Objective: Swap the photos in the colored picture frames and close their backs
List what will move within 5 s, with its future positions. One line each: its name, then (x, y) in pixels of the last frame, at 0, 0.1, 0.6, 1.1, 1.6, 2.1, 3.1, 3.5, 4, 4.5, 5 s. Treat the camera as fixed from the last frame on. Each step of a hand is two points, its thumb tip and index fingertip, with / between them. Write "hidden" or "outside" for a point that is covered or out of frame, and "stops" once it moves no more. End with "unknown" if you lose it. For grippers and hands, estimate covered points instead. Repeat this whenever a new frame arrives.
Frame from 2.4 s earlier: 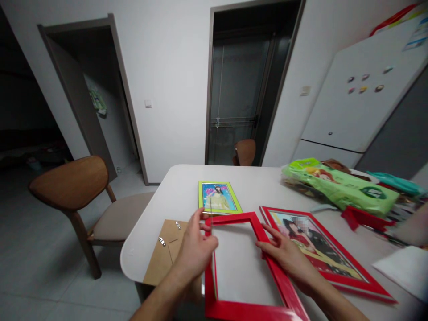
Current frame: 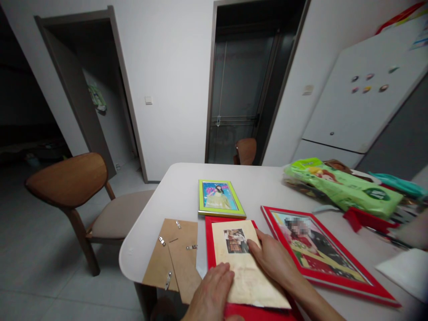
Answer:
red picture frame: (245, 266) (245, 266) (245, 266) (245, 266) (245, 266) (243, 262) (238, 259) (238, 261) stops
brown backing board with clips: (172, 254) (172, 254) (174, 256) (210, 258) (239, 260) (241, 261) (236, 257) (236, 257) (237, 259) stops
left hand: outside/(236, 274) outside/(227, 273) (158, 286)/(168, 263) (203, 299)/(203, 268) (242, 309)/(235, 276) outside/(232, 277) outside/(232, 281) outside/(231, 279) outside/(232, 279) outside/(230, 291) outside/(229, 295)
right hand: (250, 239)/(248, 235) (250, 240)/(251, 238) (195, 273)/(193, 253) (235, 291)/(219, 257) (260, 291)/(248, 266) (260, 256)/(251, 253) (247, 294)/(239, 300) (233, 262)/(223, 261) (218, 249)/(212, 254) (228, 227)/(226, 230) (226, 226)/(226, 230)

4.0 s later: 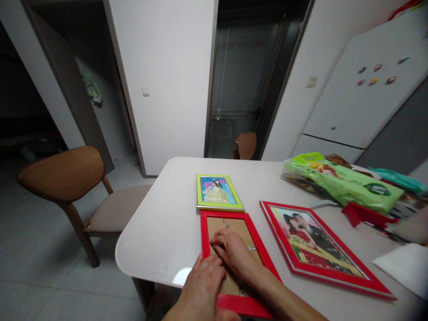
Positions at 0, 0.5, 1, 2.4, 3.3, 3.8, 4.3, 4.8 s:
red picture frame: (236, 257) (236, 259) (237, 258) (314, 241) (322, 235) (319, 239) stops
brown backing board with clips: (235, 254) (234, 256) (235, 256) (298, 230) hidden hidden hidden hidden
green picture frame: (218, 191) (218, 191) (218, 191) (218, 191) (218, 191) (218, 192) (228, 227) (236, 261)
photo of woman in yellow dress: (218, 190) (218, 190) (218, 190) (218, 190) (218, 190) (218, 191) (228, 235) hidden
left hand: outside/(230, 274) outside/(227, 286) outside/(226, 289) (322, 271)/(272, 218) (248, 231)/(239, 212) (214, 224)/(213, 208) (227, 220)/(209, 200) (213, 257)/(208, 229)
right hand: (215, 244)/(210, 249) (226, 222)/(224, 224) (224, 221)/(224, 225) (317, 249)/(305, 235) (295, 218)/(290, 207) (239, 203)/(240, 209) (257, 249)/(256, 225) unknown

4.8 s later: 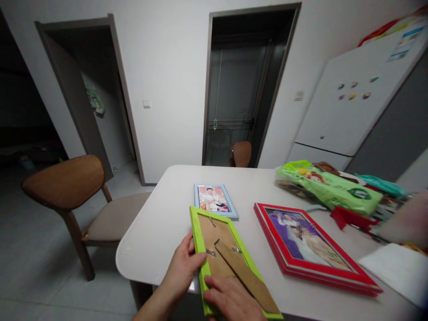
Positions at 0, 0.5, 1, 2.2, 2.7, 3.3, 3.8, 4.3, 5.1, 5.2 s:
green picture frame: (229, 259) (226, 247) (226, 254) (222, 250) (222, 251) (219, 246) (217, 246) (218, 258) (225, 252) (226, 252)
tan backing board with stand: (228, 255) (224, 244) (222, 245) (217, 243) (215, 244) (211, 239) (211, 239) (202, 237) (161, 239) (161, 240)
left hand: (208, 255)/(204, 230) (199, 246)/(196, 225) (198, 252)/(195, 232) (198, 249)/(195, 233) (197, 251)/(194, 233) (193, 245)/(191, 228) (193, 245)/(191, 228) (196, 232)/(197, 228) (154, 232)/(152, 227) (159, 233)/(158, 223)

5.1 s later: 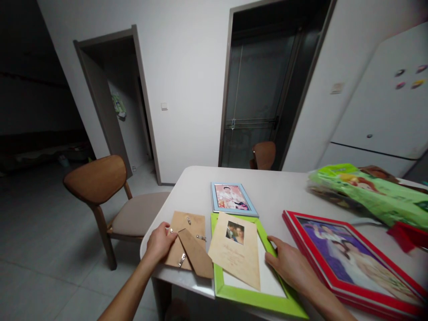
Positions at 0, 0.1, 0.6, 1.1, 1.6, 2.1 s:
green picture frame: (250, 261) (251, 262) (262, 264) (264, 259) (256, 260) (256, 260)
photo of woman in yellow dress: (267, 276) (267, 276) (246, 264) (229, 254) (213, 245) (218, 249)
cream printed paper insert: (237, 249) (237, 249) (260, 255) (247, 245) hidden hidden
left hand: (175, 233)/(172, 227) (181, 234)/(179, 223) (268, 292)/(247, 253) (281, 289)/(255, 236) (195, 251)/(194, 234) (196, 250)/(195, 236)
right hand: (270, 251)/(268, 236) (272, 252)/(270, 235) (277, 248)/(277, 233) (276, 238)/(277, 219) (282, 253)/(281, 236) (260, 253)/(254, 240)

